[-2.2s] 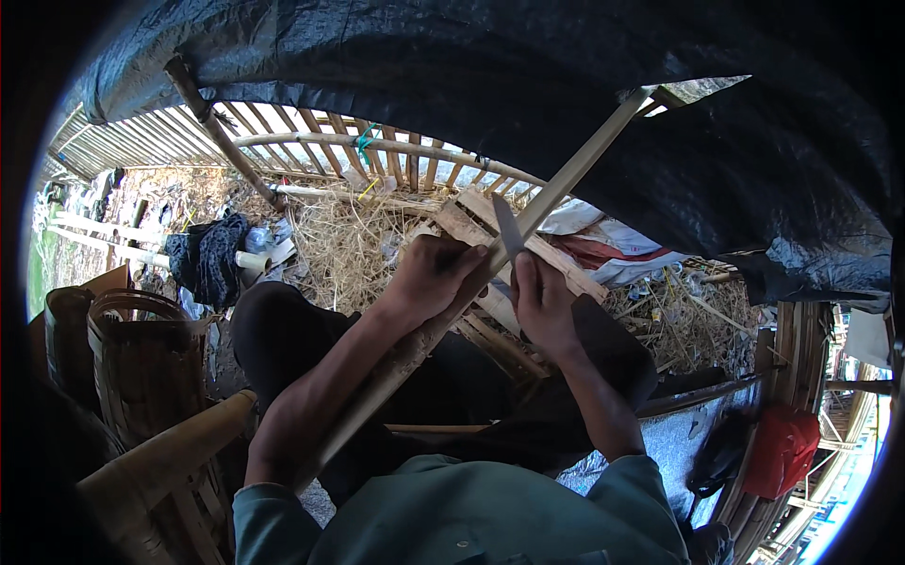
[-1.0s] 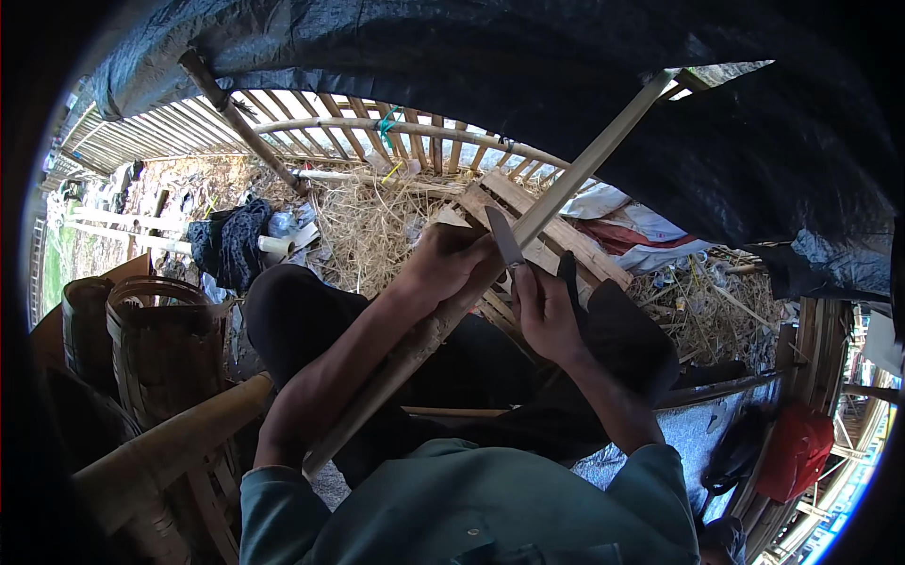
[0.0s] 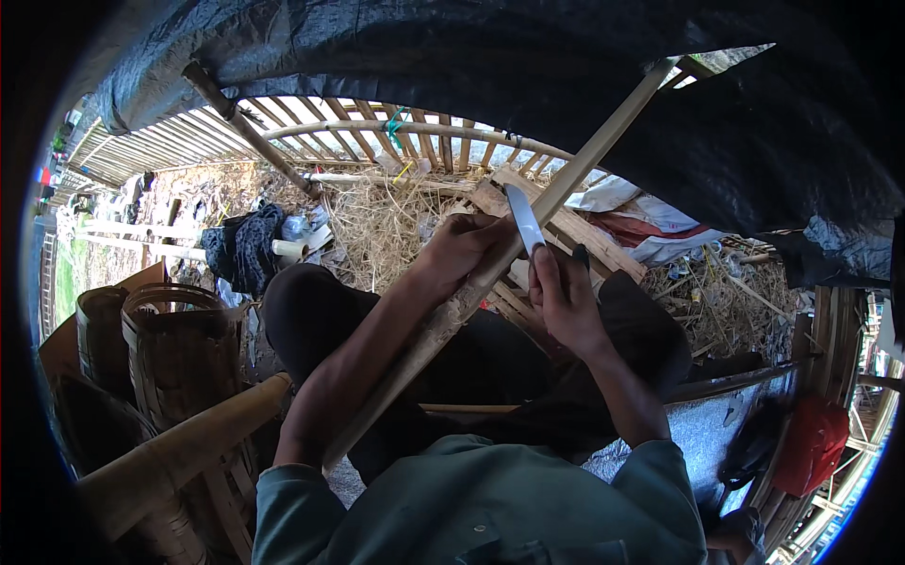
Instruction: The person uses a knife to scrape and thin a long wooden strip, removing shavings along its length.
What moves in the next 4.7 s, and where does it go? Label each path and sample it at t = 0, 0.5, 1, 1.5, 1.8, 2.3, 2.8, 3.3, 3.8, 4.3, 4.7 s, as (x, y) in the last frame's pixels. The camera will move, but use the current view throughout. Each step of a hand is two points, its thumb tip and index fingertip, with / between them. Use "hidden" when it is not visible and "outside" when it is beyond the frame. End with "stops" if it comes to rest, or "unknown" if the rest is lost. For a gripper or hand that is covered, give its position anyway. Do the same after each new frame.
long bamboo strip: (498, 263) (495, 263) (491, 267) (488, 268) (485, 263) (482, 255) (488, 249) (492, 249) (492, 249) (494, 243) (496, 241)
knife with pink handle: (533, 237) (522, 286) (494, 308) (504, 291) (533, 247) (563, 186) (576, 184) (557, 197) (610, 137) (602, 152) (549, 203)
left hand: (510, 218)/(519, 237) (505, 211)/(510, 241) (502, 215)/(512, 235) (438, 233)/(448, 236) (461, 262)/(460, 287) (457, 262)/(446, 307) (468, 256)/(457, 299) (472, 252)/(466, 294) (472, 273)/(464, 290) (471, 272)/(463, 284) (477, 269)/(466, 276)
right hand: (536, 248)/(532, 282) (491, 308)/(504, 270) (495, 301)/(495, 294) (498, 283)/(498, 277) (516, 251)/(523, 247) (571, 195)/(566, 206) (579, 194)/(572, 211) (564, 204)/(559, 221) (622, 143)/(618, 155) (608, 158)/(607, 168) (556, 210)/(556, 212)

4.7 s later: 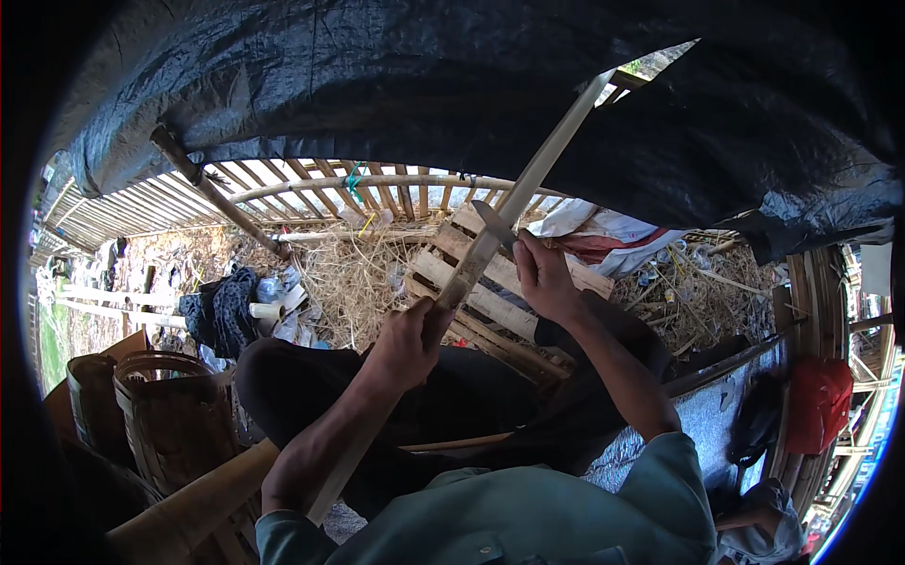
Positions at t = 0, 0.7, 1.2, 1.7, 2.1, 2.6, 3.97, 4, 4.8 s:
knife with pink handle: (508, 236) (508, 243) (548, 204) (521, 214) (504, 232) (555, 174) (522, 207) (503, 223) (488, 240)
left hand: (449, 308)/(440, 315) (460, 305)/(453, 317) (467, 302)/(458, 311) (463, 300)/(454, 309) (459, 296)/(451, 303) (461, 302)/(451, 311) (454, 293)/(445, 305) (455, 293)/(445, 304) (451, 294)/(437, 305)
right hand: (514, 241)/(515, 243) (515, 251)/(512, 252) (551, 216)/(546, 229) (530, 220)/(531, 229) (513, 241)/(515, 244) (560, 177)/(561, 184) (518, 225)/(518, 228) (512, 229)/(511, 232) (504, 242)/(505, 248)

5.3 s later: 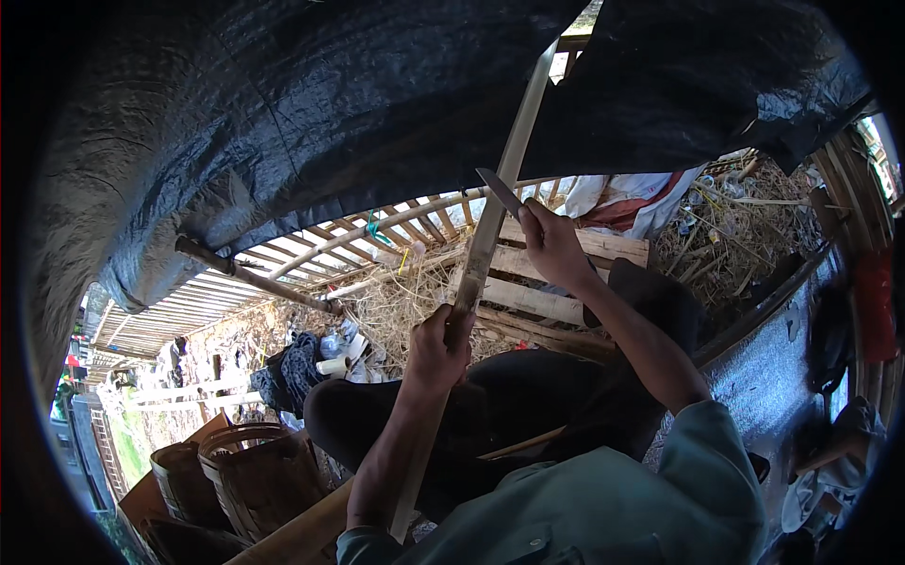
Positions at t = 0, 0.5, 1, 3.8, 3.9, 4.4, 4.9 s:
long bamboo strip: (471, 285) (471, 283) (470, 296) (422, 342) (421, 357) (462, 319) (484, 326)
knife with pink handle: (512, 205) (508, 203) (525, 196) (457, 286) (444, 315) (481, 287) (515, 291)
left hand: (473, 313)/(465, 327) (468, 313)/(463, 331) (469, 338)/(459, 349) (449, 384)/(415, 388) (407, 396)/(378, 395) (443, 338)/(453, 372) (477, 298)/(481, 337)
right hand: (520, 214)/(522, 222) (518, 207)/(523, 216) (512, 196)/(522, 201) (440, 302)/(447, 310) (423, 333)/(431, 340) (459, 295)/(466, 302) (524, 297)/(530, 285)

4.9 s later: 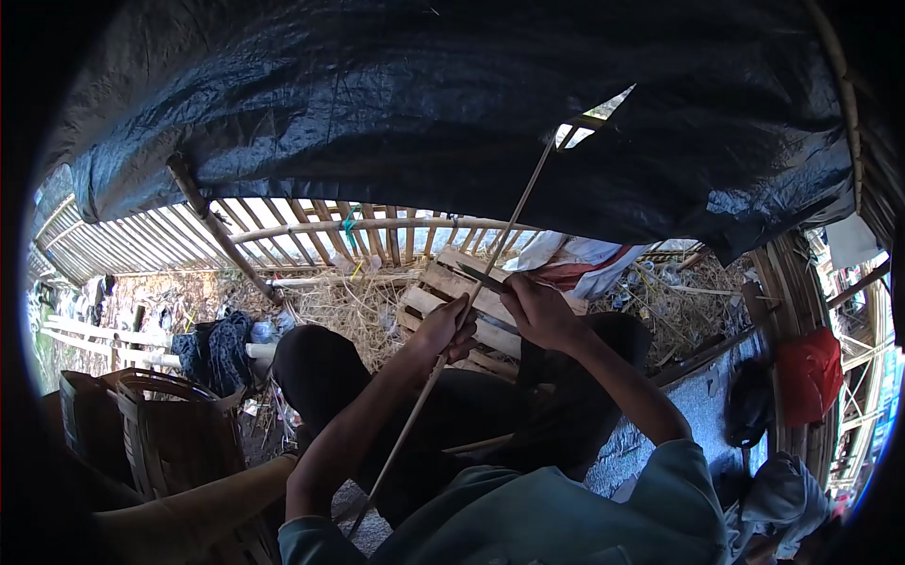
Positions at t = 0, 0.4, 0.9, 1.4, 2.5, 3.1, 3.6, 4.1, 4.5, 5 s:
long bamboo strip: (465, 311) (476, 312) (467, 316) (458, 306) (452, 302) (463, 298) (461, 307) (458, 308) (460, 302) (455, 296)
knife with pink handle: (498, 287) (496, 300) (462, 325) (454, 325) (459, 284) (468, 279) (469, 287) (459, 304) (484, 272) (466, 283)
left hand: (464, 286)/(462, 319) (473, 294)/(481, 326) (454, 323)/(463, 336) (447, 319)/(451, 322) (455, 313)/(453, 332) (455, 286)/(465, 301) (458, 300)/(461, 312) (459, 312)/(457, 330) (460, 316)/(453, 320) (457, 294)/(455, 320)
right hand: (505, 292)/(511, 285) (491, 298)/(498, 303) (470, 330)/(484, 327) (458, 327)/(478, 320) (469, 288)/(477, 289) (477, 283)/(486, 285) (479, 292)/(486, 292) (464, 308)/(472, 313) (480, 281)/(492, 291) (472, 284)/(481, 292)

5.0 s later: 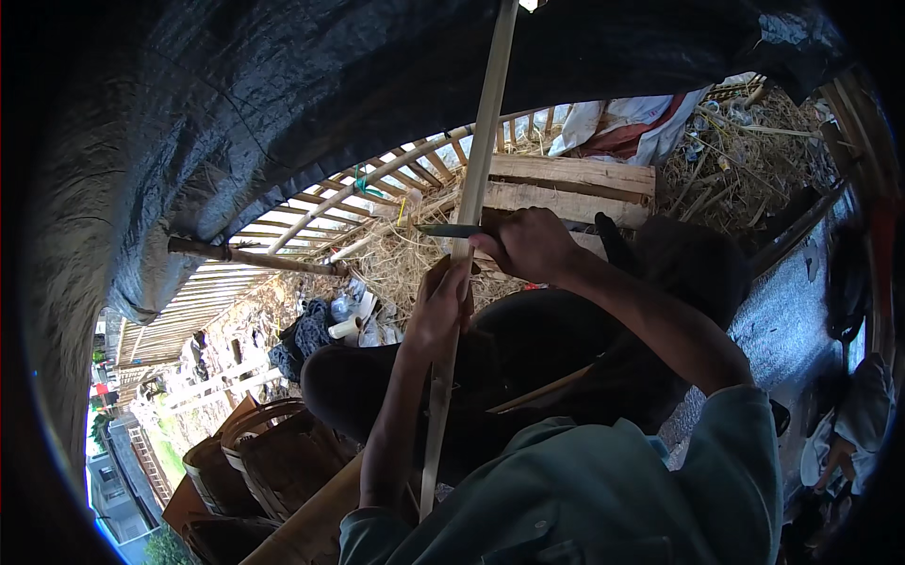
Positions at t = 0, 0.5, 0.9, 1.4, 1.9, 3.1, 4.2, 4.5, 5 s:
long bamboo strip: (461, 254) (463, 246) (468, 247) (499, 242) (500, 239) (509, 231) (520, 257) (518, 239) (480, 262)
knife with pink handle: (471, 232) (455, 257) (468, 215) (539, 105) (517, 161) (560, 121) (571, 110) (572, 114) (512, 177)
left hand: (461, 252)/(471, 281) (444, 256)/(470, 282) (463, 263)/(466, 294) (471, 389)/(472, 403) (463, 435)/(463, 447) (472, 443)/(468, 456) (469, 450)/(484, 473) (464, 444)/(481, 465) (450, 273)/(478, 280)
right hand: (474, 234)/(496, 231) (460, 260)/(483, 249) (476, 222)/(496, 219) (518, 112)/(538, 120) (510, 167)/(537, 172) (544, 137)/(560, 133) (544, 124)/(541, 132) (544, 126)/(545, 136) (498, 202)/(508, 216)

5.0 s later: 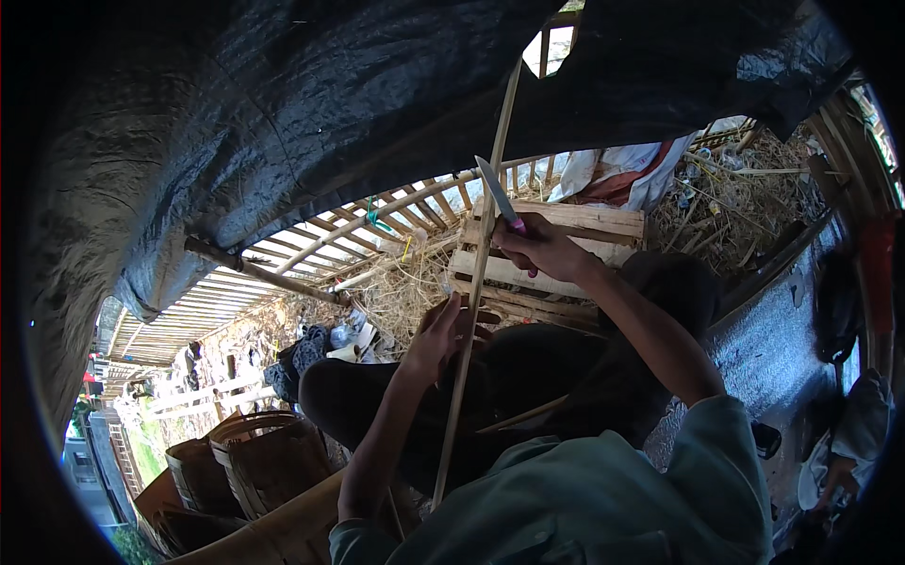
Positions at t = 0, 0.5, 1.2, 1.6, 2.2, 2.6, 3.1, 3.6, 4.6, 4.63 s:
long bamboo strip: (477, 282) (476, 278) (486, 269) (471, 270) (454, 269) (444, 270) (450, 261) stops
knife with pink handle: (508, 210) (494, 256) (502, 248) (483, 252) (465, 269) (459, 261) (475, 204) (449, 265) (464, 183) (458, 202)
left hand: (450, 292)/(474, 301) (465, 248)/(491, 261) (490, 256)/(497, 279) (479, 265)/(479, 285) (461, 278)/(456, 292) (453, 264)/(455, 279) (445, 268)/(454, 287) (442, 263)/(454, 295) (439, 271)/(445, 289) (441, 271)/(446, 290)
right hand: (495, 231)/(503, 243) (485, 280)/(489, 289) (509, 252)/(524, 253) (493, 255)/(508, 251) (469, 275)/(489, 267) (461, 255)/(488, 254) (486, 203)/(504, 216) (458, 267)/(476, 262) (474, 186)/(493, 190) (467, 204)/(486, 204)

